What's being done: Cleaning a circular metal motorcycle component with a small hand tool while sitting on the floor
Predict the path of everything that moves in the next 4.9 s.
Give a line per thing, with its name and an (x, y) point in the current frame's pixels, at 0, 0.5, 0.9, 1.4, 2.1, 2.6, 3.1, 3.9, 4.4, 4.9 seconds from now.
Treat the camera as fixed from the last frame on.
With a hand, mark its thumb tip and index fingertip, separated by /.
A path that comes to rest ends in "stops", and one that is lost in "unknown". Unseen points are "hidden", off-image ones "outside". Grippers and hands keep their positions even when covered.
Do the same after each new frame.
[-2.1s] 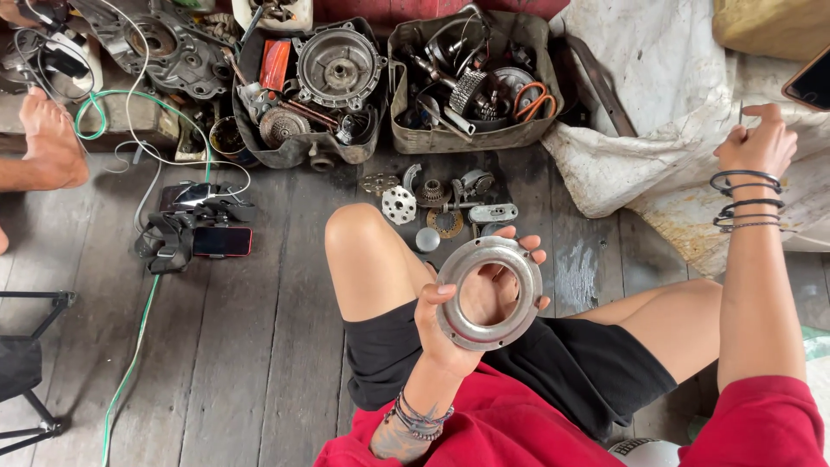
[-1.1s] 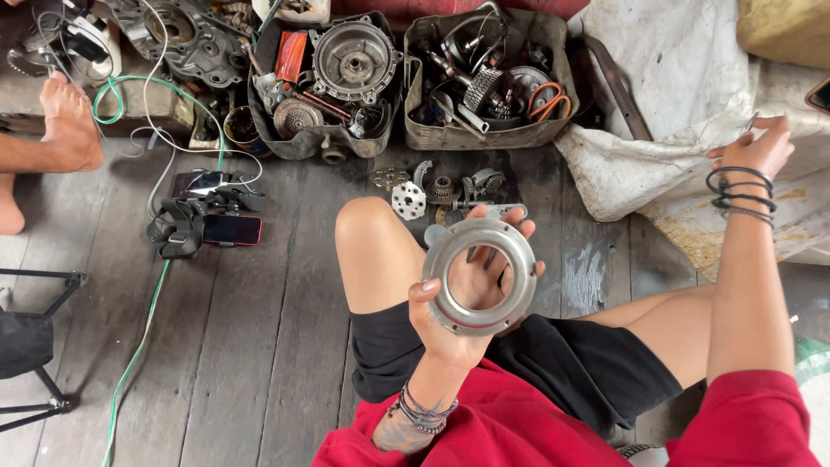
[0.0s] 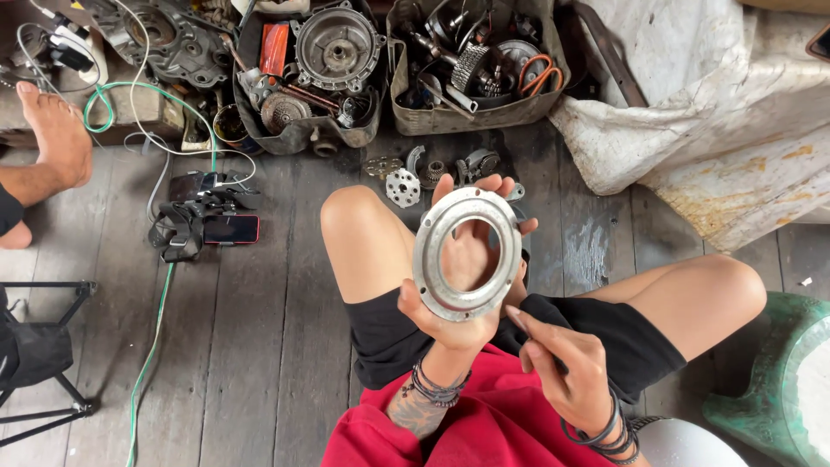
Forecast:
circular silver metal ring plate: (467, 254) (487, 256) (487, 256) (497, 257) (489, 253) (503, 259) (489, 259) (496, 251) (508, 261) (503, 262)
small dark-handled scraper blade: (534, 340) (524, 332) (513, 326) (507, 323) (507, 323) (511, 321) (505, 322) (507, 320) (502, 327) (501, 325)
left hand: (399, 282)/(448, 184) (438, 229)/(510, 187) (447, 232)/(505, 190) (456, 229)/(515, 193) (447, 231)/(503, 189) (464, 245)/(509, 193) (455, 251)/(487, 194) (467, 252)/(501, 181) (462, 265)/(509, 188) (471, 273)/(504, 195)
right hand: (535, 337)/(517, 306) (544, 325)/(519, 315) (529, 325)/(510, 314) (528, 322)/(508, 315) (526, 326)/(507, 317) (524, 323)/(505, 313) (513, 324)/(495, 313) (518, 327)/(499, 310) (500, 329)/(493, 315) (502, 325)/(497, 313)

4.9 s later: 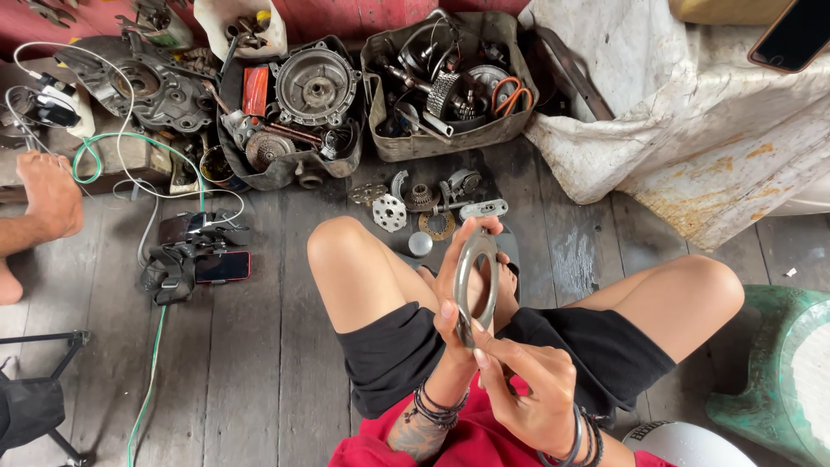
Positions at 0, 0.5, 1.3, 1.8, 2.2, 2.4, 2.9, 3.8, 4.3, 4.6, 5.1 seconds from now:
small dark-handled scraper blade: (482, 348) (497, 325) (481, 350) (481, 345) (476, 351) (490, 337) (482, 350) (484, 362) (485, 352) (486, 348) (482, 344)
left hand: (447, 300)/(473, 222) (461, 322)/(478, 236) (442, 310)/(461, 226) (447, 311)/(462, 228) (441, 302)/(454, 222) (457, 309)/(468, 229) (448, 306)/(464, 226) (448, 324)/(464, 234) (448, 309)/(464, 226) (448, 315)/(463, 226) (440, 320)/(458, 233)
right hand: (483, 348)/(477, 336) (494, 338)/(484, 321) (479, 346)/(470, 331) (480, 345)/(471, 327) (476, 356)/(467, 335) (484, 340)/(477, 321) (483, 349)/(475, 333) (482, 363)/(474, 347) (481, 352)/(473, 331) (482, 348)/(476, 333) (475, 352)/(468, 332)

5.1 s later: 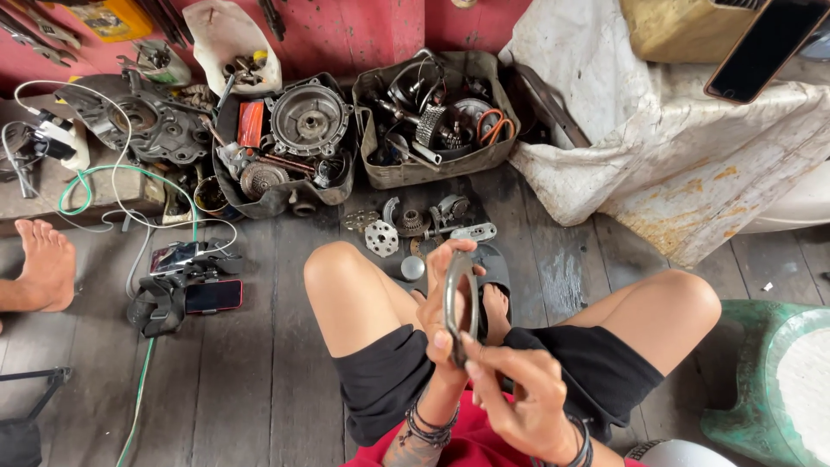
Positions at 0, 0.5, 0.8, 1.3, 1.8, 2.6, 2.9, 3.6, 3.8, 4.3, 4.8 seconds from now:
circular silver metal ring plate: (460, 306) (459, 309) (464, 308) (479, 309) (463, 284) (458, 296) (456, 297) (457, 297) (456, 298) stops
small dark-handled scraper blade: (473, 359) (476, 374) (478, 373) (485, 370) (507, 336) (517, 355) (514, 358) (506, 368) (503, 371) (508, 367) (505, 365)
left hand: (433, 335)/(448, 253) (443, 337)/(454, 256) (447, 338)/(458, 256) (449, 336)/(464, 252) (395, 288)/(452, 218) (422, 316)/(432, 234) (421, 315)/(430, 237) (423, 317)/(432, 238) (422, 319)/(431, 240) (421, 321)/(428, 241) (418, 331)/(421, 247)
right hand: (467, 367)/(460, 348) (476, 370)/(467, 357) (477, 372)/(469, 357) (480, 371)/(472, 356) (507, 339)/(494, 331) (510, 359)/(494, 341) (510, 360)/(493, 342) stops

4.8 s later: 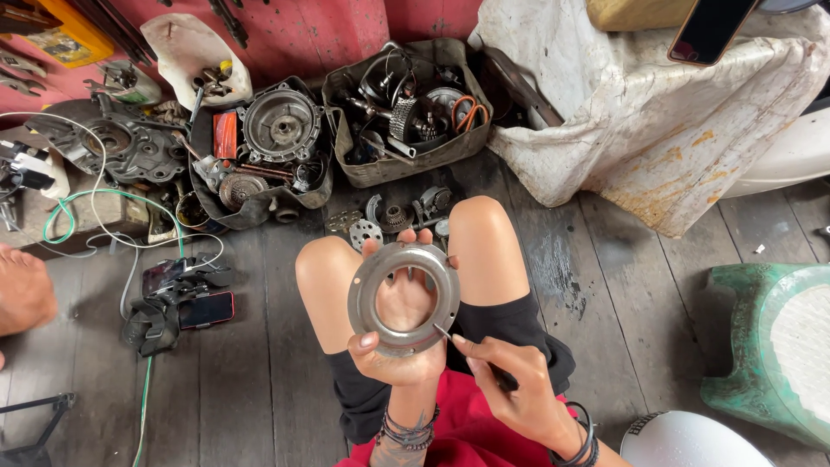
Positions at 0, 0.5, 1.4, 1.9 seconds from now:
circular silver metal ring plate: (405, 298) (405, 301) (402, 305) (397, 315)
left hand: (372, 332)/(373, 247) (374, 334)/(375, 249) (371, 340)/(372, 253) (372, 355)/(369, 264)
right hand: (475, 353)/(457, 338) (476, 355)/(458, 340) (473, 357)/(461, 355) (471, 357)/(456, 348)

